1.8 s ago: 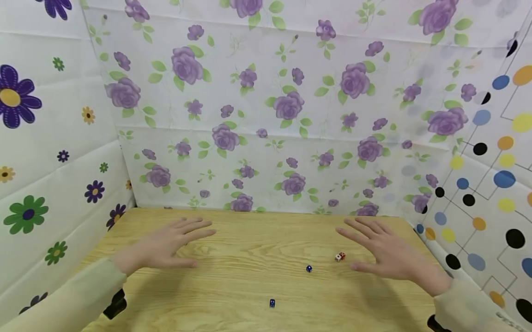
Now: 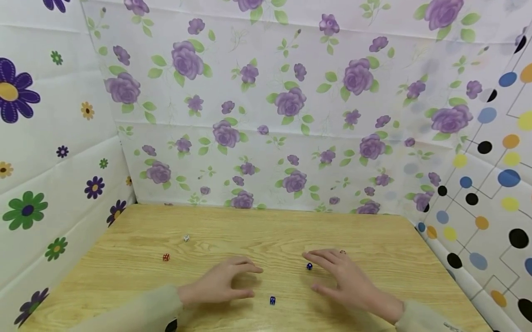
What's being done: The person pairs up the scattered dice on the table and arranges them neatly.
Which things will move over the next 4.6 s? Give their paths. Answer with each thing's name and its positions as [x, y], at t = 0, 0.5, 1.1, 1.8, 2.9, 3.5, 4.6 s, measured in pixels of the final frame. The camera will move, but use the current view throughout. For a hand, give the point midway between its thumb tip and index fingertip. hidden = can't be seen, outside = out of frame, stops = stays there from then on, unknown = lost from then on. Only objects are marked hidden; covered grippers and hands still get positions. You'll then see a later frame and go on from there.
blue die: [273, 300] [273, 300] [273, 300] [270, 300] [264, 303] stops
left hand: [256, 278] [266, 287] [270, 294] [268, 297] [261, 299] stops
right hand: [304, 266] [298, 271] [295, 275] [290, 279] [276, 294] [265, 299] [260, 304]

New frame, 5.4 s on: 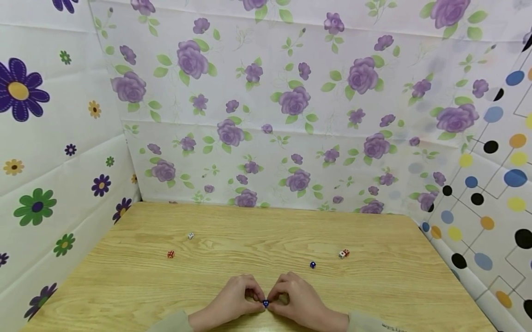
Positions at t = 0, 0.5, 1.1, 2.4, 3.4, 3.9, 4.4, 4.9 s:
blue die: [313, 265] [313, 265] [313, 265] [313, 267] [290, 293] [285, 297] [279, 304] [277, 305]
right hand: [264, 301] [276, 287] [306, 257] [308, 265] [286, 292] [282, 296] [275, 300] [274, 302]

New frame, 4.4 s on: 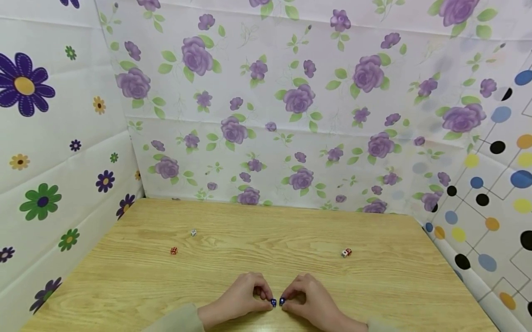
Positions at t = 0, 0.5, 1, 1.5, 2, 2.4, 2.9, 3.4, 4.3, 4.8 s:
left hand: [270, 299] [271, 299] [271, 300] [271, 300] [271, 300] [271, 300] [271, 300] [268, 299] [191, 235] [178, 246]

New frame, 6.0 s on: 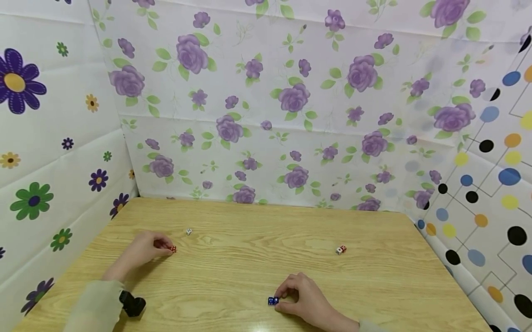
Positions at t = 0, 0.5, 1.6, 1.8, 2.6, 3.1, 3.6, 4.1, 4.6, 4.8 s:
red die: [173, 249] [196, 252] [222, 259] [228, 260] [255, 271] [263, 277] [269, 280] stops
left hand: [174, 249] [196, 252] [220, 258] [226, 259] [252, 270] [259, 276] [265, 278] stops

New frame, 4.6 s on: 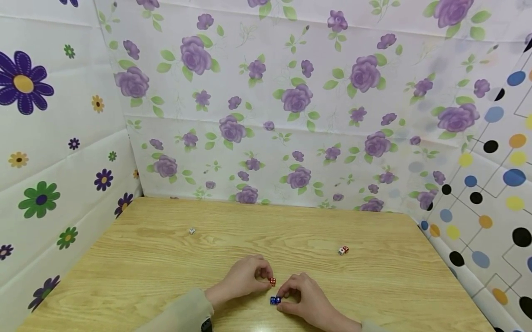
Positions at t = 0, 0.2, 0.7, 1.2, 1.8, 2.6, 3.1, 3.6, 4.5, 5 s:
red die: [346, 249] [346, 249] [346, 249] [346, 249] [346, 249] [346, 249] [346, 250] [345, 256] [319, 268] [300, 276]
right hand: [273, 298] [274, 298] [274, 298] [276, 294] [313, 243] [340, 245] [340, 247] [340, 253] [314, 266] [296, 274]

